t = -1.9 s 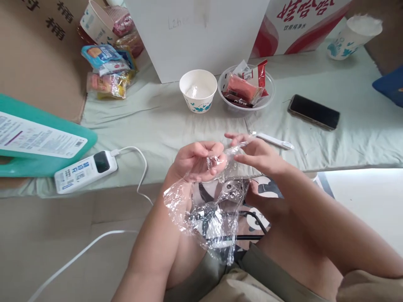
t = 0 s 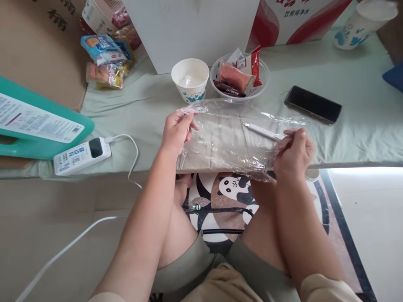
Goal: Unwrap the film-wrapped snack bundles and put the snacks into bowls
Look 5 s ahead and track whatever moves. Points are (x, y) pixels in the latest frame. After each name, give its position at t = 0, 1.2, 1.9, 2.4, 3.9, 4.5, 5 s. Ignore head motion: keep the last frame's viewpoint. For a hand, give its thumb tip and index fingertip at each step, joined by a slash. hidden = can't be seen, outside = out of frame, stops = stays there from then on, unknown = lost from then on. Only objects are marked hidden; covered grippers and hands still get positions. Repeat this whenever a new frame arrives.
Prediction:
clear plastic film: (236, 138) (235, 143) (222, 172) (236, 132) (233, 144) (219, 152) (224, 142)
left hand: (195, 108)/(195, 113) (188, 120)/(185, 125) (200, 162)/(209, 147) (223, 137)/(221, 125) (220, 141)/(220, 143) (212, 125)/(207, 127) (220, 142)/(217, 139)
right hand: (302, 124)/(284, 135) (299, 138)/(297, 137) (254, 154)/(237, 144) (238, 146)/(240, 150) (250, 141)/(248, 140) (232, 150)/(233, 148) (235, 148)/(236, 146)

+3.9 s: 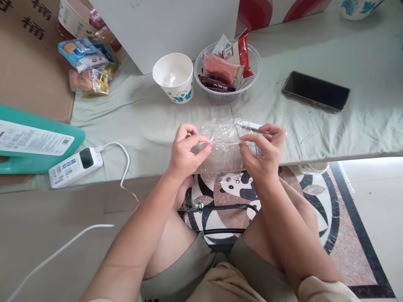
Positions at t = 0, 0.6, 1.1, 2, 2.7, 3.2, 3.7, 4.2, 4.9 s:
clear plastic film: (224, 147) (209, 156) (215, 145) (212, 132) (218, 151) (221, 154) (221, 147) (234, 150) (201, 81)
left hand: (210, 145)/(209, 146) (197, 129)/(194, 130) (210, 145)/(207, 142) (210, 137)/(199, 141) (221, 150)/(205, 153) (212, 148)/(203, 145) (209, 149)/(207, 139) (236, 155)/(233, 140) (171, 117)/(167, 126)
right hand: (243, 142)/(239, 142) (223, 154)/(225, 150) (226, 151)/(228, 148) (227, 147)/(228, 150) (230, 147)/(235, 153) (236, 147)/(238, 148) (229, 151)/(237, 139) (234, 152)/(238, 152) (194, 98)/(207, 94)

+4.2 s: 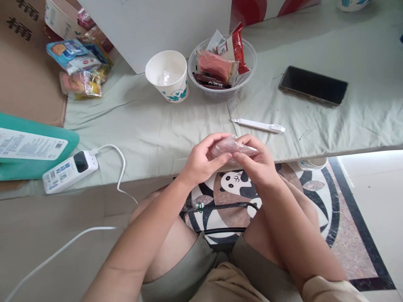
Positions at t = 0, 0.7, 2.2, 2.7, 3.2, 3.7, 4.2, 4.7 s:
clear plastic film: (232, 148) (194, 78) hidden hidden hidden (169, 71) stops
film-wrapped blue snack bundle: (72, 55) (72, 55) hidden hidden (146, 82) (194, 141) (163, 125) (161, 128)
yellow and blue snack bundle: (99, 55) (99, 55) hidden hidden (188, 96) (221, 121) (231, 127) (221, 137)
clear plastic film: hidden hidden hidden hidden hidden (205, 109) (228, 111) (228, 121)
left hand: (234, 154)/(231, 138) (165, 116)/(161, 126) (120, 126)/(115, 137) (124, 123)/(121, 137) (124, 127)/(119, 140) (197, 141)/(190, 127) (177, 124)/(174, 123) (226, 151)/(215, 113)
right hand: (231, 150)/(236, 150) (188, 96)/(201, 91) unknown

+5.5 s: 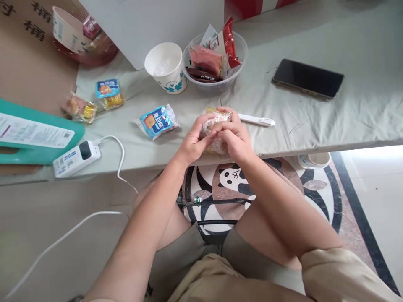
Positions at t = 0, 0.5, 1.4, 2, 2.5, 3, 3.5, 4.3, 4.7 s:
yellow and blue snack bundle: (215, 128) (207, 122) (200, 118) (191, 114) (210, 119) (194, 116) (205, 120) (193, 126) (201, 129)
clear plastic film: (215, 126) (209, 128) (201, 117) (195, 118) (212, 126) (200, 123) (209, 105) (211, 133) (214, 129)
white utility knife: hidden (244, 121) (214, 130) (249, 122) (252, 125) stops
left hand: (217, 137)/(216, 117) (208, 133)/(210, 123) (201, 131)/(202, 132) (189, 122)/(184, 112) (202, 131)/(198, 111) (186, 113)/(176, 103) (207, 128)/(198, 113) (188, 122)/(198, 119) (199, 128)/(202, 118)
right hand: (218, 133)/(213, 138) (247, 123)/(245, 123) (209, 136)/(212, 150) (241, 129)/(240, 134) (215, 140)/(215, 128) (218, 146)/(217, 144) (214, 139)/(216, 136) (241, 124)/(245, 124) (230, 130)/(233, 120)

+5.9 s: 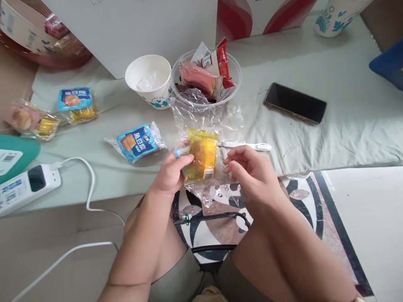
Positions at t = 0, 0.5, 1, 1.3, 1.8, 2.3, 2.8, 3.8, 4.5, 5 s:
yellow and blue snack bundle: (201, 155) (201, 159) (201, 169) (215, 157) (288, 109) (199, 50) (193, 18) (206, 63) stops
clear plastic film: (211, 134) (212, 131) (212, 133) (179, 149) (191, 147) (191, 153) (190, 152) (186, 151) (229, 156) (227, 211)
left hand: (195, 154)/(197, 143) (188, 145)/(201, 147) (185, 144)/(197, 136) (164, 137)/(176, 132) (162, 142)/(171, 136) (163, 143)/(172, 139) (163, 143)/(170, 141) (160, 145)/(172, 147) (203, 167)/(200, 142) (203, 167)/(197, 149)
right hand: (226, 167)/(223, 162) (207, 167)/(210, 167) (198, 176)/(205, 175) (219, 158)/(208, 149) (288, 120)/(287, 99) (205, 39)/(205, 33) (205, 0)/(204, 9) (212, 157)/(218, 150) (250, 193)/(231, 191) (248, 219)/(246, 234)

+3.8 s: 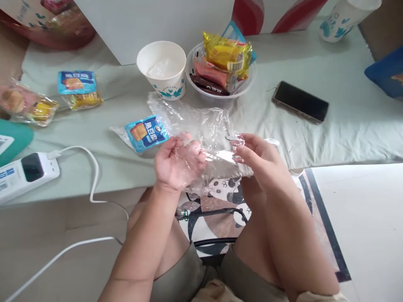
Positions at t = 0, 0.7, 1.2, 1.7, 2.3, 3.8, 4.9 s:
clear plastic film: (201, 141) (264, 141) (275, 187) (299, 190) (218, 146) (236, 159) (227, 165)
left hand: (175, 134)/(188, 137) (224, 155)/(215, 133) (220, 157)/(212, 141) (209, 162)/(202, 130) (162, 131)/(164, 134) (187, 156)/(180, 162) (143, 150)/(138, 159)
right hand: (230, 147)/(232, 142) (287, 175)/(267, 174) (305, 191)/(296, 208) (302, 168)/(270, 154) (255, 138)/(250, 141) (293, 124)/(283, 133) (296, 141)/(302, 150)

